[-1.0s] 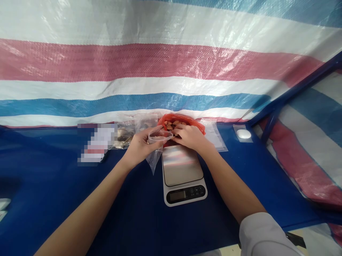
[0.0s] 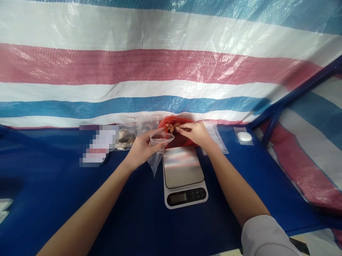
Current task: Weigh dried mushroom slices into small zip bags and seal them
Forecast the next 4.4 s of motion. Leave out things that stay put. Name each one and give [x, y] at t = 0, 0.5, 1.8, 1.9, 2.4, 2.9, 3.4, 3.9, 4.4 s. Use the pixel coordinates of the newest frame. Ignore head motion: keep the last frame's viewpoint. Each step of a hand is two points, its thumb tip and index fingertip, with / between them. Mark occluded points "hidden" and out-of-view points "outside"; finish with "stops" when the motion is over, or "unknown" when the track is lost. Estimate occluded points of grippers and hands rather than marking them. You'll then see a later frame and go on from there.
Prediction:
dried mushroom slice: [177, 129] [181, 128] [167, 142] [165, 142] [160, 138] [160, 139] [161, 139] hidden hidden
dried mushroom slice: hidden hidden hidden hidden hidden hidden [180, 132] [175, 136] [169, 143]
left hand: [169, 143]/[166, 128] [170, 145]/[169, 130] [172, 149]/[170, 130] [171, 147]/[169, 129] [168, 143]/[165, 126] [168, 144]/[165, 126] [168, 145]/[166, 128] [173, 149]/[172, 131] [176, 152]/[176, 136]
right hand: [177, 129]/[176, 130] [180, 129]/[178, 128] [177, 141]/[171, 138] [181, 137]/[176, 134] [181, 136]/[176, 136] [179, 134]/[175, 135] [181, 132]/[179, 132] [176, 135]/[173, 134] [171, 140]/[167, 144]

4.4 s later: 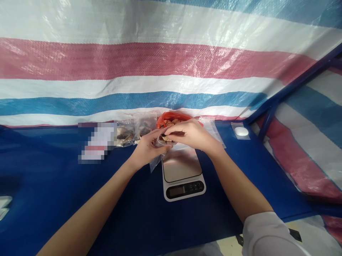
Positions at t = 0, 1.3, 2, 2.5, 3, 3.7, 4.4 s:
clear zip bag with mushroom slices: [159, 150] [159, 150] [158, 156] [157, 149] [160, 146] [180, 150] [182, 150]
left hand: [173, 146]/[173, 131] [174, 146]/[170, 127] [161, 139]/[160, 138] [157, 131]/[156, 132] [168, 155]/[161, 130] [170, 161]/[168, 143] [165, 158]/[167, 145]

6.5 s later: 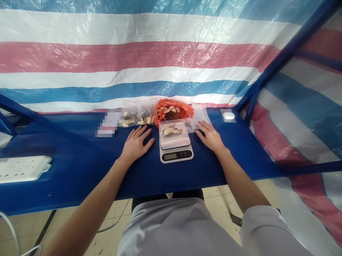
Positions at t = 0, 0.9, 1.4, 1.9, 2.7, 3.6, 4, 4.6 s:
left hand: [153, 139]/[151, 130] [169, 133]/[171, 129] [174, 118]/[175, 114] [177, 113]/[178, 116] [166, 111]/[166, 115] [162, 118]/[162, 121] [161, 119]/[161, 121] [165, 120]/[164, 122]
right hand: [197, 131]/[194, 125] [188, 130]/[189, 128] [184, 122]/[182, 122] [184, 113]/[182, 114] [178, 111]/[177, 114] [179, 115]/[179, 118] [177, 115]/[177, 118] [176, 116]/[178, 120]

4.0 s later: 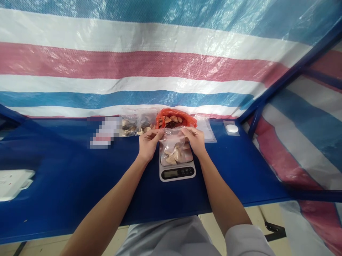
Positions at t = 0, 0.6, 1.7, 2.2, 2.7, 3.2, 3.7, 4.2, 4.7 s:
left hand: [164, 131]/[163, 132] [168, 133]/[167, 134] [169, 134]/[168, 135] stops
right hand: [181, 128]/[180, 130] [180, 130]/[181, 133] [179, 132]/[177, 136] [177, 134]/[176, 138] [179, 134]/[176, 140] [178, 136]/[176, 140] [177, 137]/[177, 141] [178, 136]/[178, 141] [178, 135]/[179, 140]

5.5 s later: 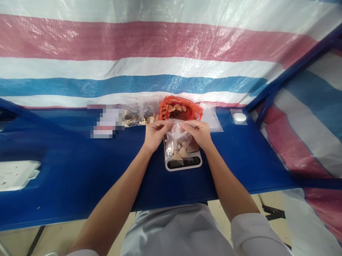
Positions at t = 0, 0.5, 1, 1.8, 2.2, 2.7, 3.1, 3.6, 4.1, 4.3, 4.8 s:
clear zip bag with mushroom slices: [179, 142] [179, 143] [178, 144] [174, 135] [159, 125] [136, 102] [125, 103] [128, 111] [131, 111] stops
left hand: [174, 124]/[173, 126] [176, 125]/[175, 125] [177, 126]/[175, 126] [165, 117]/[166, 124] [145, 108]/[149, 114] [119, 108]/[120, 102] [126, 119]/[126, 101] [129, 120]/[133, 109] [129, 118]/[133, 108] [131, 120]/[134, 109] [156, 140]/[157, 130]
right hand: [181, 125]/[181, 128] [182, 126]/[181, 127] [181, 127]/[179, 130] [182, 124]/[180, 124] [166, 120]/[166, 122] [142, 94]/[142, 98] [129, 96]/[128, 101] [136, 117]/[134, 110] [139, 122]/[137, 116] [149, 122]/[144, 120] [201, 134]/[196, 128]

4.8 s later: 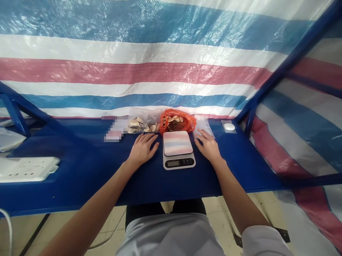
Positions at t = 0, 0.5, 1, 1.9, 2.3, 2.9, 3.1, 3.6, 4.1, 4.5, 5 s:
empty clear zip bag: [204, 127] [204, 127] [204, 127] [202, 128] [201, 127] [184, 135] [180, 130] [172, 126] [159, 134] [159, 134] [164, 138]
left hand: [157, 143]/[159, 136] [160, 146]/[160, 136] [160, 146]/[159, 136] [159, 146]/[159, 136] [159, 146]/[158, 137] [172, 130]/[173, 132] [172, 126]/[171, 130] [165, 124]/[160, 120] [162, 126]/[163, 119] [162, 125]/[162, 122] [169, 123]/[168, 130]
right hand: [195, 139]/[192, 135] [194, 144]/[193, 137] [194, 144]/[193, 137] [198, 133]/[197, 133] [204, 127]/[203, 128] [190, 125]/[187, 125] [187, 121]/[184, 122] [182, 124]/[178, 126] [171, 120]/[169, 120] [170, 125]/[169, 125] [171, 131]/[169, 131]

